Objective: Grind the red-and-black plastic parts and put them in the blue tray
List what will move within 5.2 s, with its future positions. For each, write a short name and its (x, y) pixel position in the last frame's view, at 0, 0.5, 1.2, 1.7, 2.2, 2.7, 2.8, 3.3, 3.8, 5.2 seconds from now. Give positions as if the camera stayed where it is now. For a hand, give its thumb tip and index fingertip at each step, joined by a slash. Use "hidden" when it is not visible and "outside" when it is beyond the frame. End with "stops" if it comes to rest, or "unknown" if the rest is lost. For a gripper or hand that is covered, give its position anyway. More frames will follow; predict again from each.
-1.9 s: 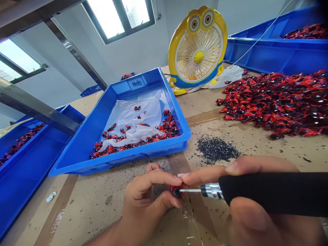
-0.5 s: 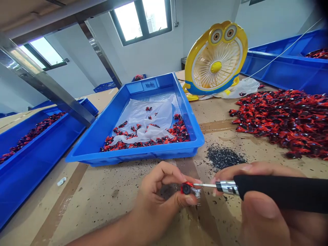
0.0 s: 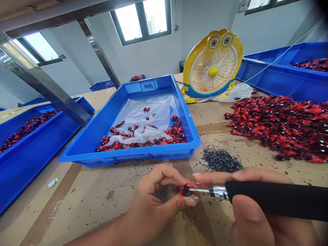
black rotary grinding pen: (266, 199) (267, 206) (262, 201) (267, 196) (271, 193) (280, 196) (279, 194) (271, 197) (267, 195) (266, 187)
left hand: (197, 199)/(183, 187) (196, 196)/(188, 188) (197, 196)/(189, 187) (197, 196)/(187, 187) (197, 195)/(188, 188) (194, 196)/(190, 190) (193, 196)/(190, 189) (196, 196)/(191, 187) (193, 191)/(190, 186) (193, 190)/(191, 185)

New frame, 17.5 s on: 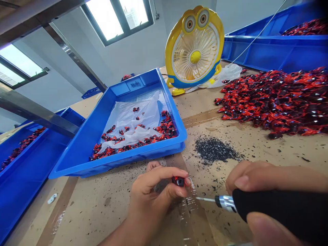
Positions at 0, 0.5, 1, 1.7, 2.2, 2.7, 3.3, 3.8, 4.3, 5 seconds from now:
black rotary grinding pen: (277, 210) (271, 200) (290, 204) (291, 204) (280, 208) (291, 207) (286, 200) (309, 188) (318, 189) (286, 199)
small red-and-black plastic part: (178, 181) (185, 188) (184, 186) (184, 189) (186, 193) (184, 189) (185, 189) (184, 189) (186, 191) (190, 193)
left hand: (190, 185)/(190, 178) (197, 196)/(198, 184) (195, 193)/(198, 185) (194, 191)/(199, 187) (192, 190)/(199, 189) (195, 193)/(199, 187) (195, 196)/(196, 187) (197, 195)/(193, 185) (200, 200)/(192, 186) (201, 206)/(196, 189)
right hand: (230, 206)/(234, 181) (208, 197)/(224, 179) (193, 204)/(218, 180) (222, 186)/(231, 186) (220, 189)/(219, 194) (254, 207)/(227, 185) (206, 187)/(218, 165) (252, 182)/(252, 172) (237, 185)/(243, 177) (218, 197)/(221, 187)

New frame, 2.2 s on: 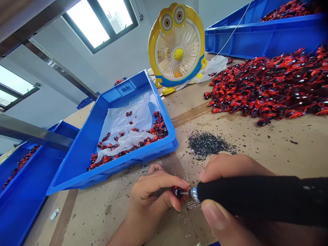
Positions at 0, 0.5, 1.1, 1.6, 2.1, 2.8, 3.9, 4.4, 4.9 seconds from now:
black rotary grinding pen: (254, 198) (257, 197) (256, 190) (276, 175) (289, 175) (264, 188) hidden hidden (271, 190)
left hand: (183, 189)/(190, 187) (185, 192)/(189, 185) (184, 195)/(188, 185) (187, 193)/(184, 184) (191, 198)/(184, 184) (191, 203)/(187, 187) (188, 202)/(187, 186) (191, 202)/(187, 186) (192, 203)/(188, 186)
right hand: (202, 186)/(199, 191) (219, 203)/(208, 181) (186, 186)/(198, 163) (228, 176)/(228, 166) (220, 179)/(221, 172) (204, 193)/(203, 183) unknown

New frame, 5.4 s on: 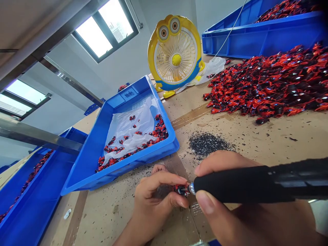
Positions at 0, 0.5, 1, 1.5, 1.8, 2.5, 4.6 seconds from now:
left hand: (191, 199)/(187, 185) (189, 200)/(186, 184) (190, 203)/(186, 185) (190, 198)/(186, 183) (189, 201)/(186, 184) (189, 200)/(186, 184) (144, 112)/(142, 106)
right hand: (201, 184)/(197, 179) (206, 186)/(205, 182) (208, 179)/(208, 171) (193, 177)/(194, 164) unknown

